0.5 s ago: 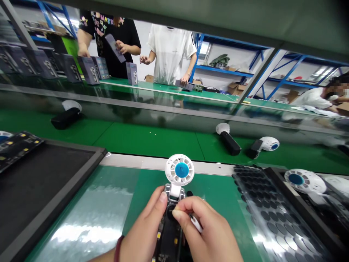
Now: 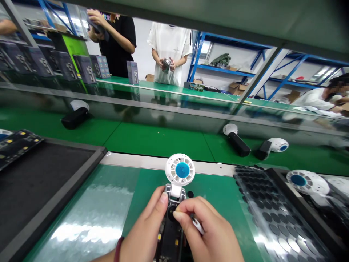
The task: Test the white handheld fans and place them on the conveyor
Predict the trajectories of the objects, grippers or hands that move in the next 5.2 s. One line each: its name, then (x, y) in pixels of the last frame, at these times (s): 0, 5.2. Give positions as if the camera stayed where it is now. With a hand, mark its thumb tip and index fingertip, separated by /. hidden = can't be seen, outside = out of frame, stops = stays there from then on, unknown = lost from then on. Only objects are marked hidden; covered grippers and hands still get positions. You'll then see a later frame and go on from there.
white handheld fan with clear handle: (174, 199) (167, 218)
white USB cable: (197, 223) (282, 244)
left hand: (167, 191)/(177, 185) (165, 177)/(190, 204)

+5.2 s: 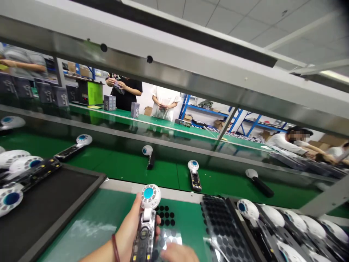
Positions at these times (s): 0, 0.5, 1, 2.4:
white handheld fan with clear handle: (146, 222) (145, 223) (147, 227) (146, 231)
left hand: (149, 196)/(161, 215) (145, 199)/(154, 222) (146, 203)/(154, 218) (148, 207)/(156, 212)

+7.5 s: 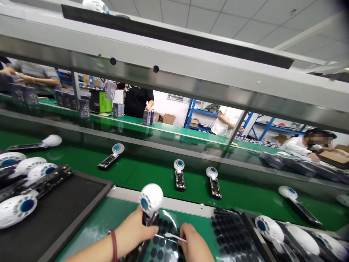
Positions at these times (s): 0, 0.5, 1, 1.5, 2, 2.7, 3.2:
white handheld fan with clear handle: (147, 218) (141, 220) (131, 216) (148, 195) stops
white handheld fan with clear handle: (179, 175) (179, 175) (179, 175) (179, 175) (205, 186) (171, 233) (172, 234)
white USB cable: (173, 237) (180, 245) (188, 232) (205, 214) (209, 219) (167, 255) (165, 257)
left hand: (156, 226)/(155, 209) (148, 191)/(153, 215) (146, 196)/(141, 187) (194, 177)/(191, 176) (205, 193)/(202, 192) outside/(166, 234) outside/(168, 235)
right hand: (185, 242)/(179, 240) (184, 248)/(186, 248) (186, 236)/(188, 237) (206, 218)/(202, 221) (211, 223)/(205, 224) (176, 260)/(168, 261) (175, 261)/outside

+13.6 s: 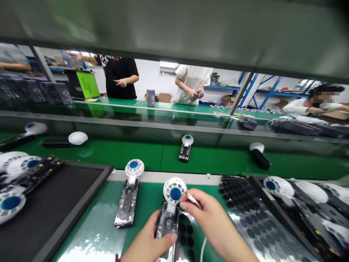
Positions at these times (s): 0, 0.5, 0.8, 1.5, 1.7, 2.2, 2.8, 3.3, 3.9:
white handheld fan with clear handle: (171, 215) (172, 219) (172, 219) (171, 219) (170, 220) (165, 218) (177, 220) (179, 221) (172, 223)
white USB cable: (193, 199) (185, 214) (179, 233) (180, 234) (180, 232) (196, 224) (190, 251) (189, 250) (192, 247)
left hand: (179, 233)/(170, 213) (173, 255)/(167, 211) (174, 255)/(167, 213) (175, 250)/(167, 213) (176, 249)/(168, 212) (162, 213)/(164, 205) (163, 223)/(167, 211) (166, 230)/(168, 214) (161, 217)/(166, 210)
right hand: (184, 201)/(183, 204) (178, 216)/(174, 220) (180, 236)/(170, 239) (179, 235)/(173, 241) (177, 232)/(172, 239) (191, 219)/(189, 230) (177, 245)/(182, 244) (179, 251)/(185, 243) (184, 245)/(178, 245)

